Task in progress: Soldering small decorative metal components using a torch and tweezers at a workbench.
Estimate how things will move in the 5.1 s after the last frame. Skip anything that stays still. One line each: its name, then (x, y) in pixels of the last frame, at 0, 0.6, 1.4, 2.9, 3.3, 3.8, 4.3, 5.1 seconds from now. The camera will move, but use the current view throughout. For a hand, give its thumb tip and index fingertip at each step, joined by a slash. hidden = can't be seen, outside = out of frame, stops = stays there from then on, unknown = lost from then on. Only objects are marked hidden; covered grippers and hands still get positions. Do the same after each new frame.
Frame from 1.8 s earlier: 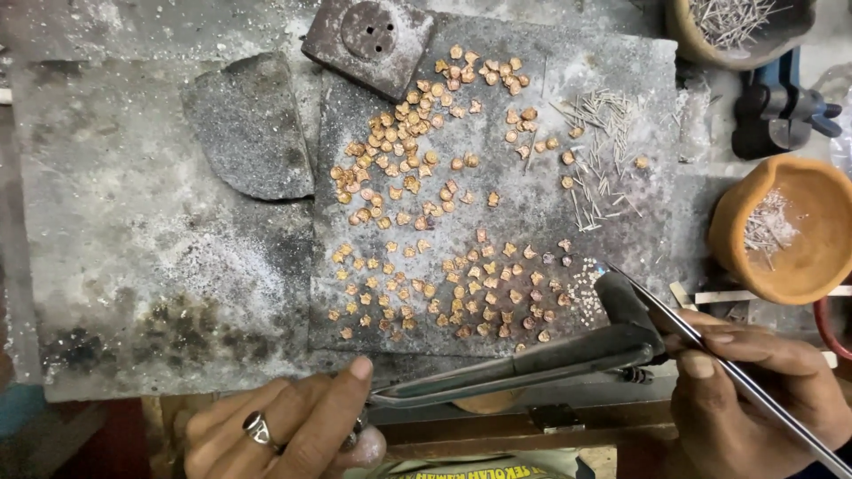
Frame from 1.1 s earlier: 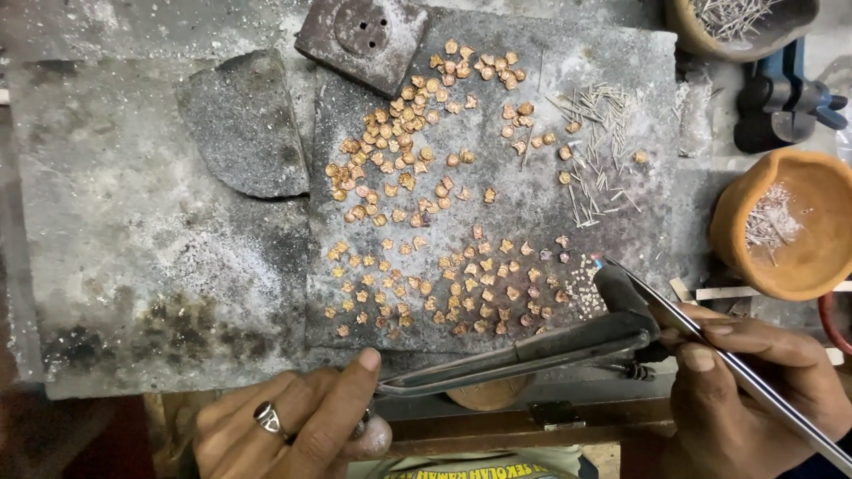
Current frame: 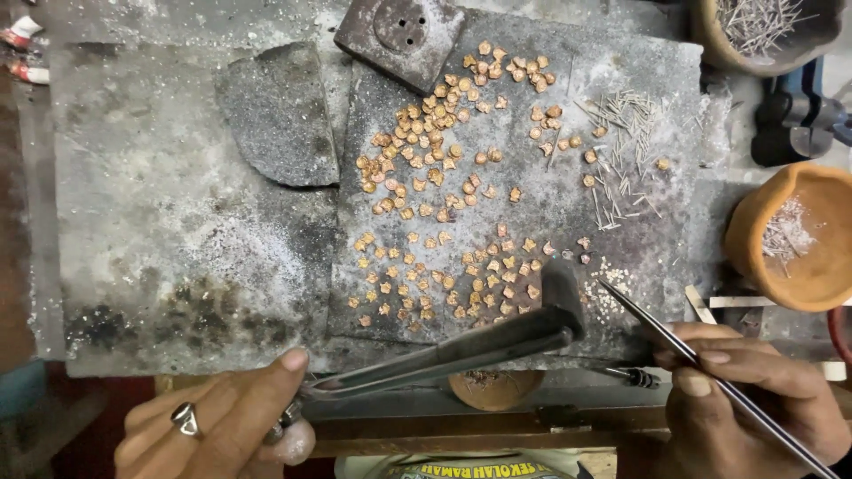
metal gas soldering torch: (466, 351) (483, 365) (487, 364) (436, 345) (441, 349) (457, 346) (476, 349) (511, 365)
long steel tweezers: (712, 374) (681, 371) (677, 369) (771, 328) (783, 311) (780, 331) (799, 224) (771, 358)
left hand: (294, 389)/(296, 347) (305, 388)/(312, 359) (311, 388)/(313, 360) (257, 372)/(260, 414) (265, 376)/(268, 414) (290, 418)/(286, 341) (295, 407)/(286, 348) (338, 418)/(332, 357)
right hand: (693, 362)/(712, 372) (652, 352)/(675, 357) (647, 348)/(672, 358) (736, 313)/(770, 307) (751, 296)/(791, 291) (748, 324)/(789, 311) (776, 253)/(772, 218) (715, 335)/(736, 332)

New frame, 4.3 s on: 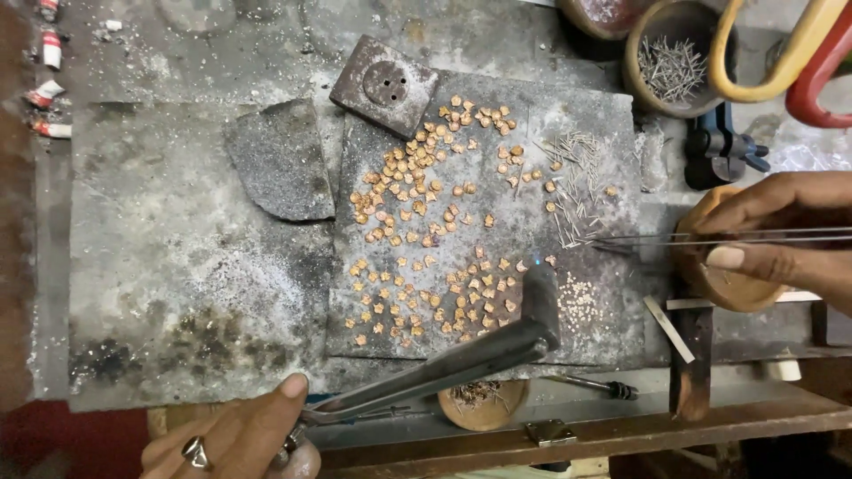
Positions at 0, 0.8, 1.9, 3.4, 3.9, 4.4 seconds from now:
metal gas soldering torch: (463, 363) (495, 374) (503, 364) (520, 353) (523, 351) (515, 356)
long steel tweezers: (726, 238) (716, 353) (708, 346) (686, 368) stops
left hand: (295, 430)/(289, 369) (339, 435)/(333, 374) (347, 420)/(341, 369) (391, 408)/(379, 356) (385, 393)/(382, 356) (375, 400)/(374, 360)
right hand: (711, 263)/(705, 234) (669, 337)/(686, 332) (657, 322)/(672, 319) (649, 352)/(667, 351) stops

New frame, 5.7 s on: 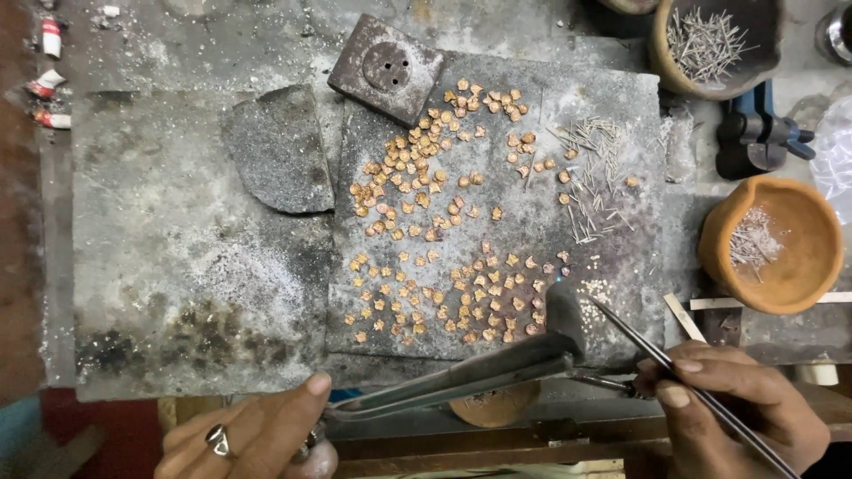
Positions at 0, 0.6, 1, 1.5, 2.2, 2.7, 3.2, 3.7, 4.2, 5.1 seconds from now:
metal gas soldering torch: (482, 371) (486, 377) (486, 377) (487, 375) (483, 378) (437, 367) (434, 369) (452, 360) (531, 362) (533, 342)
long steel tweezers: (695, 387) (677, 381) (675, 381) (676, 381) (676, 381) (672, 379) (753, 319) (767, 227) (752, 367) (719, 351)
left hand: (325, 422)/(319, 374) (329, 409)/(331, 371) (323, 407)/(334, 368) (337, 414)/(333, 372) (327, 420)/(328, 377) (304, 445)/(275, 370) (275, 430)/(274, 401) (315, 425)/(307, 356) (390, 414)/(381, 358) (397, 393)/(391, 344)
right hand: (670, 378)/(685, 373) (637, 367)/(656, 360) (635, 370)/(653, 358) (633, 367)/(652, 356) (635, 368)/(650, 357) (626, 375)/(655, 349) (694, 307)/(716, 278) (730, 252)/(715, 221) (709, 346)/(730, 334) (683, 337)/(699, 328)

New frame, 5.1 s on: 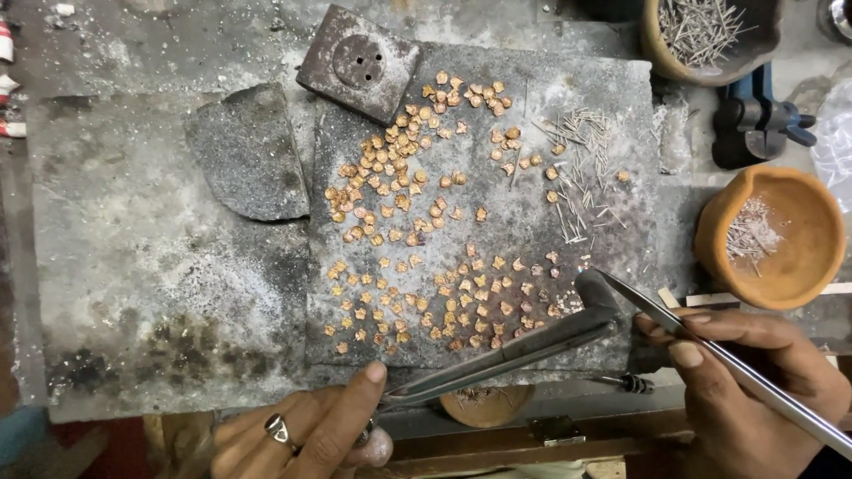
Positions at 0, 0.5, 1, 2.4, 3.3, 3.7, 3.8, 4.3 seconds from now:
metal gas soldering torch: (522, 353) (525, 354) (471, 388) (475, 410) (474, 407) (472, 405) (473, 406) (383, 390)
long steel tweezers: (719, 354) (719, 354) (704, 382) (683, 389) stops
left hand: (380, 410)/(372, 360) (392, 423)/(369, 361) (298, 434)/(311, 384) (307, 433)/(318, 400) (314, 433)/(321, 395) (310, 426)/(320, 393) (302, 424)/(317, 392) (260, 430)/(247, 416)
right hand: (681, 339)/(697, 330) (684, 338)/(700, 331) (677, 378)/(685, 362) (657, 387)/(668, 370) (657, 385)/(666, 369) (655, 384)/(666, 368) (654, 386)/(665, 367) (642, 389)/(655, 372)

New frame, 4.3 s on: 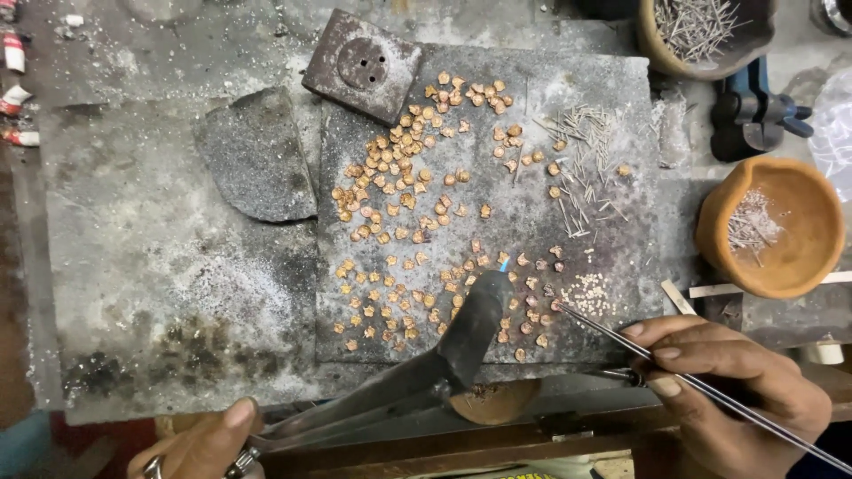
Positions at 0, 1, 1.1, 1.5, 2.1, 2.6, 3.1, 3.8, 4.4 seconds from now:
metal gas soldering torch: (393, 389) (388, 384) (387, 383) (398, 382) (411, 380) (468, 386) (490, 378) (510, 365) (523, 358)
long steel tweezers: (692, 381) (730, 387) (723, 380) (729, 362) (722, 351) (725, 349) (750, 351) (727, 359) (717, 348)
left hand: (274, 429)/(260, 417) (282, 415)/(272, 404) (284, 417)/(274, 406) (292, 417)/(283, 409) (302, 424)/(290, 420) (331, 435)/(315, 434) outside/(337, 377) (374, 426)/(363, 375) (383, 421)/(374, 364)
right hand: (651, 379)/(663, 361) (683, 378)/(696, 360) (677, 367)/(691, 356) (685, 340)/(706, 333) (675, 337)/(689, 325) (682, 323)/(695, 315) (683, 315)/(704, 300) (684, 340)/(706, 330) (677, 331)/(698, 324)

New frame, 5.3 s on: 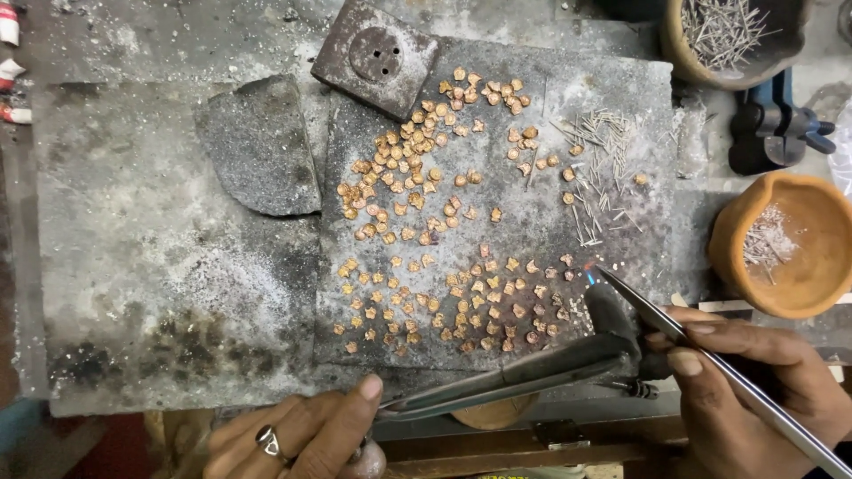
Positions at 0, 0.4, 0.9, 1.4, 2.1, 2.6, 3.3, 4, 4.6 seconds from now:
metal gas soldering torch: (530, 371) (452, 391) (457, 411) (468, 412) (469, 413) (468, 409) (416, 403) (460, 355) (498, 361)
long steel tweezers: (719, 363) (690, 405) (667, 400) (666, 400) (664, 402) (663, 401) (660, 402) (760, 350) (779, 250)
left hand: (368, 418)/(371, 375) (284, 434)/(281, 393) (283, 430)/(298, 401) (290, 433)/(312, 402) (307, 439)/(315, 403) (304, 433)/(317, 400) (268, 454)/(244, 403) outside/(292, 378) outside/(329, 373)
right hand: (682, 347)/(703, 339) (681, 417)/(694, 395) (647, 397)/(656, 384) (637, 396)/(649, 386) (634, 395)/(644, 385) (635, 399)/(648, 386) (629, 392)/(646, 385) (723, 336)/(749, 324) (755, 275)/(758, 240)

